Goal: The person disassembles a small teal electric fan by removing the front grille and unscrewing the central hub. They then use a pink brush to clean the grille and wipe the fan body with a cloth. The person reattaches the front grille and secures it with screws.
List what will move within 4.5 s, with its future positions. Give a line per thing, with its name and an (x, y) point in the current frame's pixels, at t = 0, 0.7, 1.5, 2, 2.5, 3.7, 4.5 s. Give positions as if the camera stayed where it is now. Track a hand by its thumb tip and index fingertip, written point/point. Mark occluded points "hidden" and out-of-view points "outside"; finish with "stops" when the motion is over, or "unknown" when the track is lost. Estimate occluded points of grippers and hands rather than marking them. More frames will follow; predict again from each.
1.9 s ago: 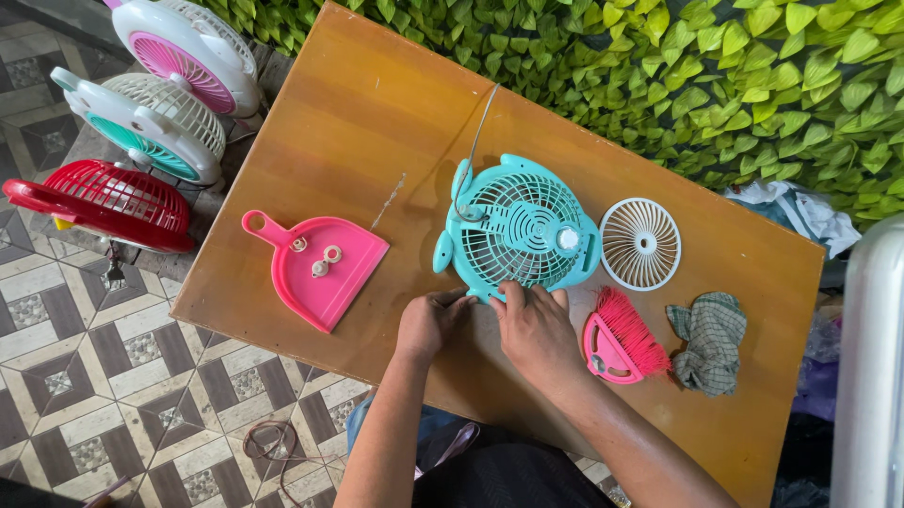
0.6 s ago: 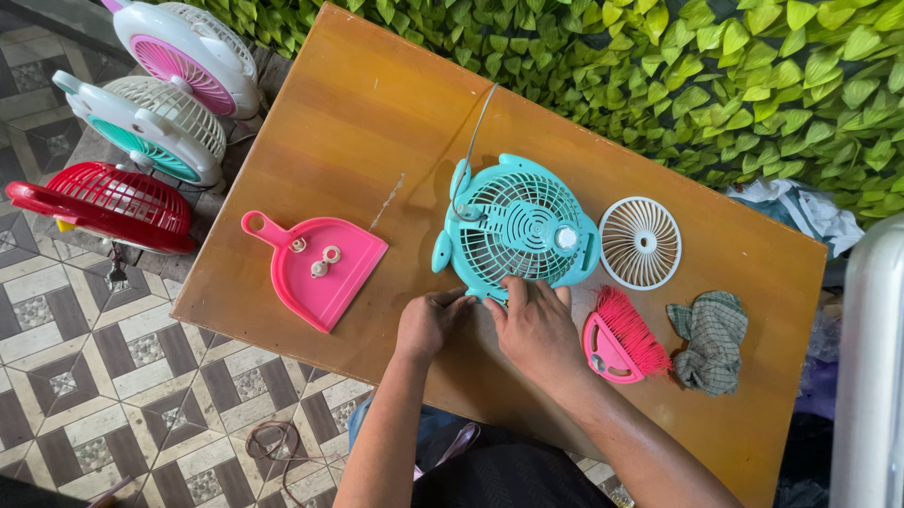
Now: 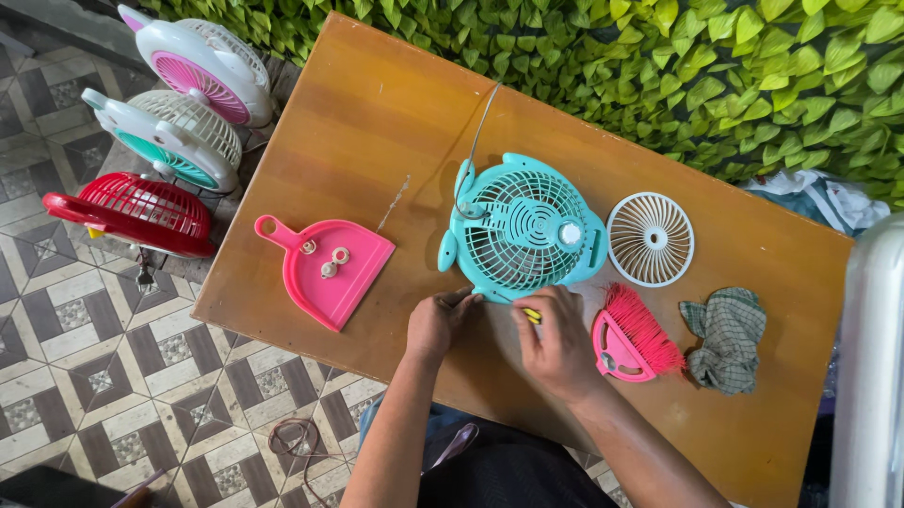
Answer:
teal electric fan: (523, 229) (531, 229) (495, 203) stops
yellow and black screwdriver: (528, 313) (567, 303) (596, 279) (541, 294) (518, 301) hidden hidden
left hand: (478, 297)/(471, 291) (453, 256)/(448, 247) (461, 283)/(459, 288) (452, 257)/(447, 261) (454, 256)/(450, 260) (448, 270)/(450, 270) (439, 303)/(443, 283)
right hand: (516, 314)/(522, 306) (556, 297)/(561, 306) (585, 274)/(586, 275) (526, 289)/(533, 281) (507, 295)/(514, 286) (495, 285)/(500, 267) (494, 273)/(509, 269)

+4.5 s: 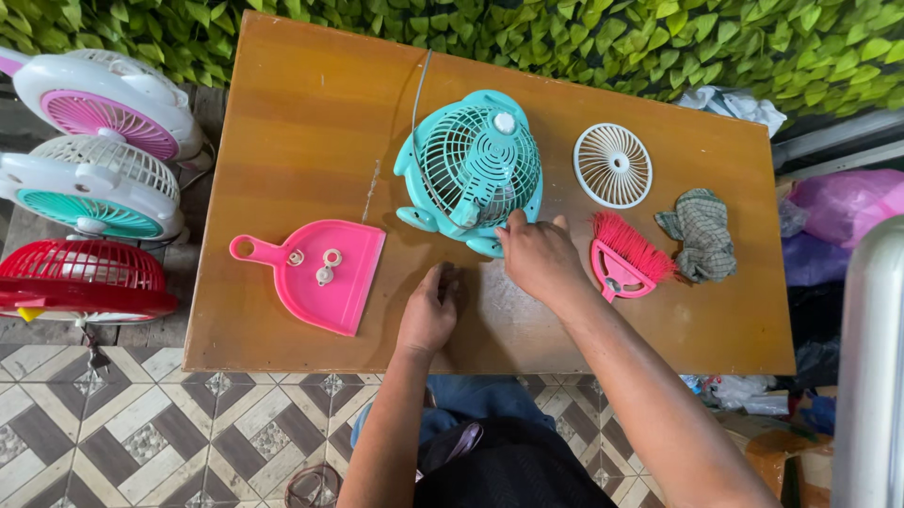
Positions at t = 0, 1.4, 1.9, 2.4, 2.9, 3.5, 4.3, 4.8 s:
teal electric fan: (472, 169) (472, 169) (472, 169) (472, 169) (476, 173) (499, 194) (490, 241) (491, 227)
yellow and black screwdriver: hidden (511, 239) (523, 241) (588, 289) (592, 284) (597, 278) stops
left hand: (454, 285)/(450, 265) (450, 295)/(448, 274) (458, 299)/(450, 276) (468, 290)/(450, 263) (500, 259)/(448, 238) (453, 260)/(423, 229) (425, 237)/(399, 217) (478, 241)/(441, 214)
right hand: (501, 237)/(512, 230) (500, 244)/(508, 234) (501, 239)/(521, 238) (585, 293)/(595, 294) (564, 256)/(580, 244) (568, 190)/(574, 166) (544, 301)/(549, 288) (522, 288)/(507, 286)

